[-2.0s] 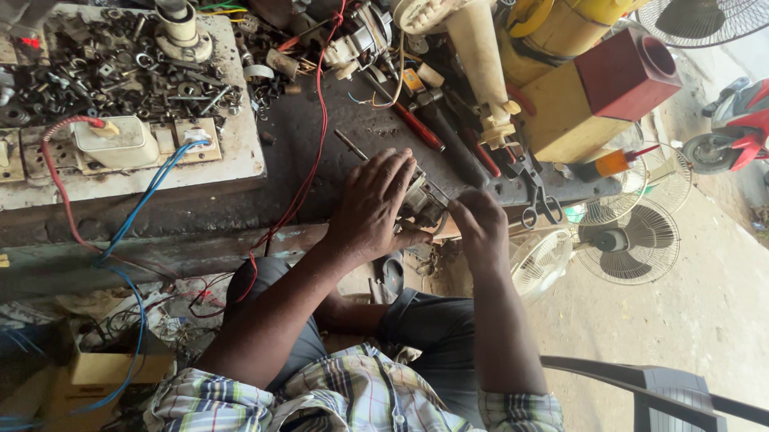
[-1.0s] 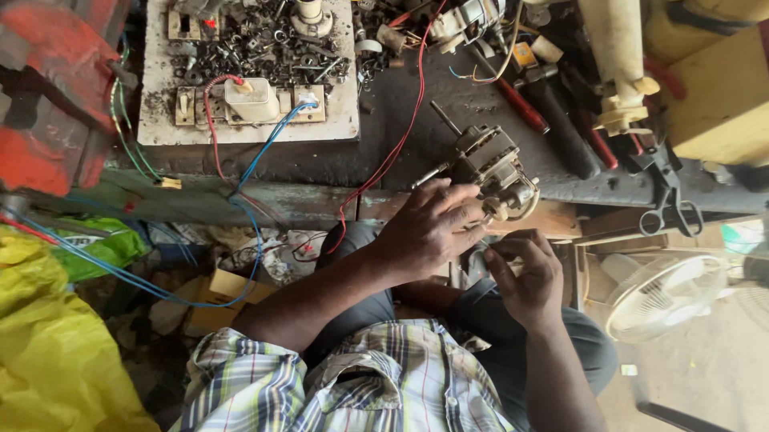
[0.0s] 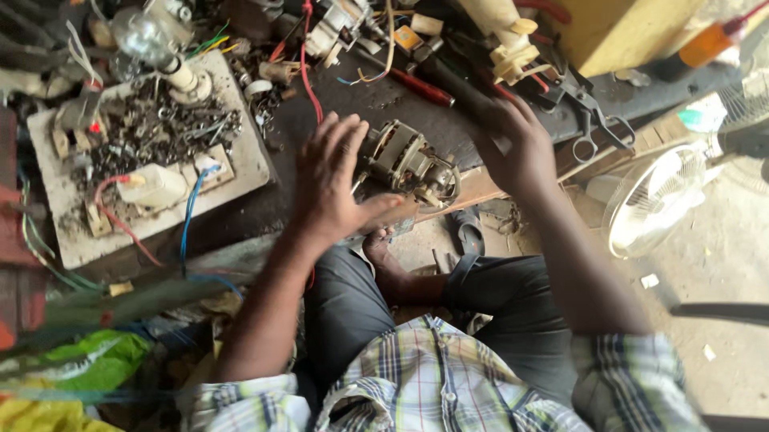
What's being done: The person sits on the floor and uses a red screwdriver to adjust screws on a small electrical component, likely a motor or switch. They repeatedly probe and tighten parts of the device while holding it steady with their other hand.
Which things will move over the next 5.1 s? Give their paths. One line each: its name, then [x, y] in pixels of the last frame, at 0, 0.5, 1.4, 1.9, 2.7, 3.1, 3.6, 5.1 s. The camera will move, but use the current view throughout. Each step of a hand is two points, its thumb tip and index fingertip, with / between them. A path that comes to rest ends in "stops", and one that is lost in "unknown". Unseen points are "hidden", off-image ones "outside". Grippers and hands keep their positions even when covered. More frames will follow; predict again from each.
small metal fan motor: [408, 163] [403, 160] [403, 164] [403, 164] [400, 163] [400, 162] [399, 158] [392, 135]
red-handled screwdriver: [410, 80] [398, 81] [460, 232] [452, 230] [448, 215] [450, 214] [463, 203] [457, 178]
left hand: [401, 200]/[358, 118] [422, 200]/[373, 113] [416, 201]/[373, 114] [418, 203]/[375, 114] [414, 203]/[374, 115] [418, 202]/[374, 115] [424, 195]/[369, 113] [418, 170]/[356, 100]
right hand: [476, 136]/[482, 106] [415, 102]/[420, 87] [480, 265]/[484, 243] [470, 269]/[472, 238] [473, 231]/[460, 221] [468, 234]/[463, 218] [489, 225]/[498, 200] [495, 187]/[496, 183]

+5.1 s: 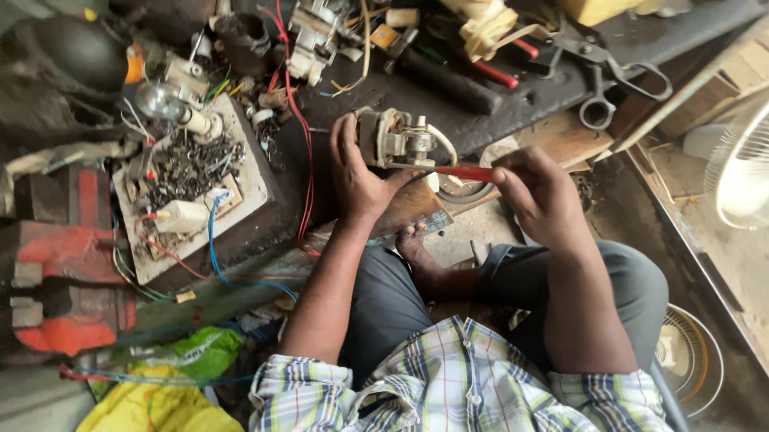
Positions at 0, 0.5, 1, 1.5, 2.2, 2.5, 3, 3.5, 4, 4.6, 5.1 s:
right hand: [496, 176]/[500, 171] [501, 178]/[508, 154] [494, 183]/[506, 156] [493, 195]/[505, 167] [498, 179]/[507, 151] [499, 189]/[509, 169] [512, 175]/[514, 153] [514, 173]/[514, 157] [495, 189]/[513, 159] [496, 189]/[516, 155] [499, 190]/[514, 164]

